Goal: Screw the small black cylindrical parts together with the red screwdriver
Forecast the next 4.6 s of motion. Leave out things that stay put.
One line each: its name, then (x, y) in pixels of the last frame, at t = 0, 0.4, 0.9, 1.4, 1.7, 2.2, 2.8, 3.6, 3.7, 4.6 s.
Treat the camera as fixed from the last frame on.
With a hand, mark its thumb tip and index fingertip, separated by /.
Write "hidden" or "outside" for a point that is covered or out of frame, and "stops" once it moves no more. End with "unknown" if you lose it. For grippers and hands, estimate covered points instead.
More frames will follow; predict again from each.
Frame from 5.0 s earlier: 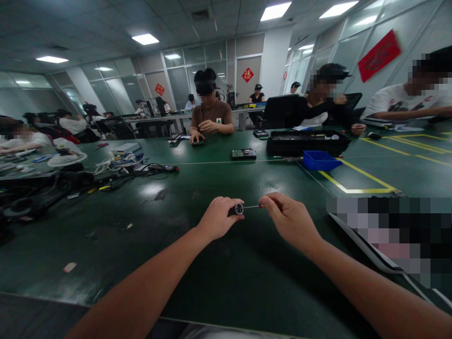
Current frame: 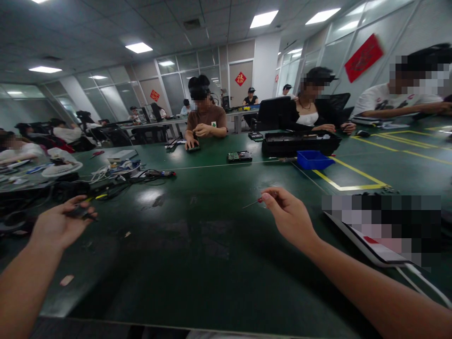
red-handled screwdriver: (260, 200) (263, 208) (269, 202) (261, 206) (262, 208) (261, 209) (263, 206) (262, 201) (261, 202) (260, 208)
black cylindrical part with silver rim: (78, 213) (205, 205) (238, 219) (236, 215) stops
left hand: (83, 203)/(86, 196) (208, 199)/(212, 191) (244, 229)/(247, 216) (242, 223)/(243, 209) (242, 225)/(245, 213) (241, 224)/(243, 212) (243, 224)/(245, 210) (241, 221)/(242, 208) stops
right hand: (263, 195)/(259, 196) (263, 196)/(262, 203) (277, 190)/(270, 195) (263, 203)/(262, 202) (266, 199)/(262, 207) (263, 200)/(260, 200) (266, 197)/(262, 198) (267, 191)/(264, 194) (267, 192)/(263, 195) (264, 201)/(256, 200)

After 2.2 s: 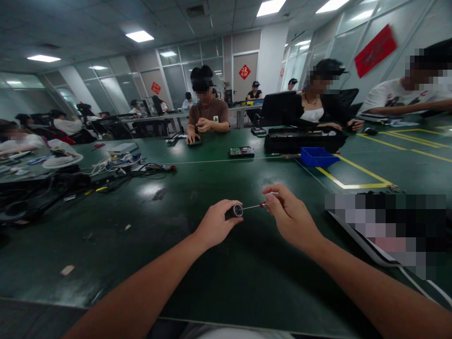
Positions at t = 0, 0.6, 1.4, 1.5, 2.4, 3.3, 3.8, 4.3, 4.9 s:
right hand: (266, 196)/(261, 196) (269, 192)/(264, 194) (270, 187)/(266, 190) (270, 188)/(266, 191) (266, 197)/(258, 196) (271, 184)/(266, 192) (263, 196)/(261, 198) (268, 197)/(260, 193) (270, 187)/(265, 191)

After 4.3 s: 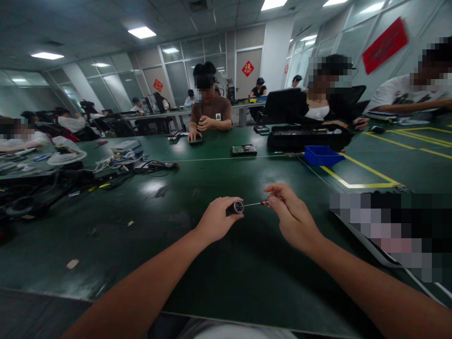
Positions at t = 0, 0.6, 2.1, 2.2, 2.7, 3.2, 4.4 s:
black cylindrical part with silver rim: (236, 208) (236, 207) (232, 207) (231, 206) (223, 199) hidden hidden
left hand: (242, 216)/(245, 202) (242, 213)/(245, 200) (236, 216)/(240, 202) (236, 215)/(239, 200) (235, 200)/(230, 200) (244, 211)/(240, 206) unknown
right hand: (271, 195)/(263, 191) (274, 185)/(268, 190) (269, 189)/(264, 194) stops

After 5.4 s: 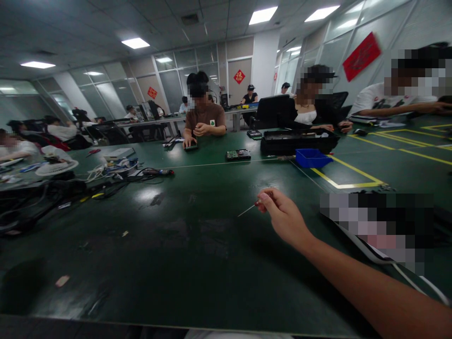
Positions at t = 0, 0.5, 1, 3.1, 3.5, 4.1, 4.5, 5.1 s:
black cylindrical part with silver rim: hidden hidden (150, 198) (242, 211) (240, 208) (237, 207) stops

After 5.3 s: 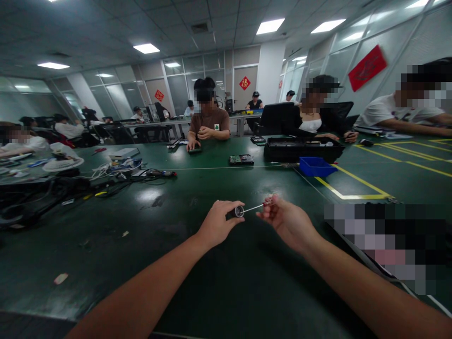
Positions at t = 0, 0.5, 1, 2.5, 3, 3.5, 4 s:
right hand: (272, 192)/(267, 200) (269, 196)/(264, 199) (267, 202)/(262, 204) (268, 196)/(264, 201) (266, 200)/(259, 208) (267, 199)/(260, 199) (272, 191)/(269, 198)

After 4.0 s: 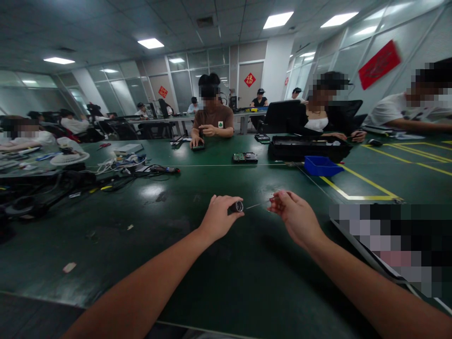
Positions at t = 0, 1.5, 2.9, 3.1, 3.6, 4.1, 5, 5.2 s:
red-handled screwdriver: (271, 200) (265, 202) (267, 200) (264, 201) (263, 202) (262, 203) (264, 199) (269, 200)
right hand: (277, 188)/(274, 195) (268, 196)/(265, 202) (272, 191)/(270, 196) (268, 193)/(265, 197) (266, 196)/(263, 198) (266, 197)/(262, 198) (270, 193)/(267, 196) (274, 190)/(271, 198)

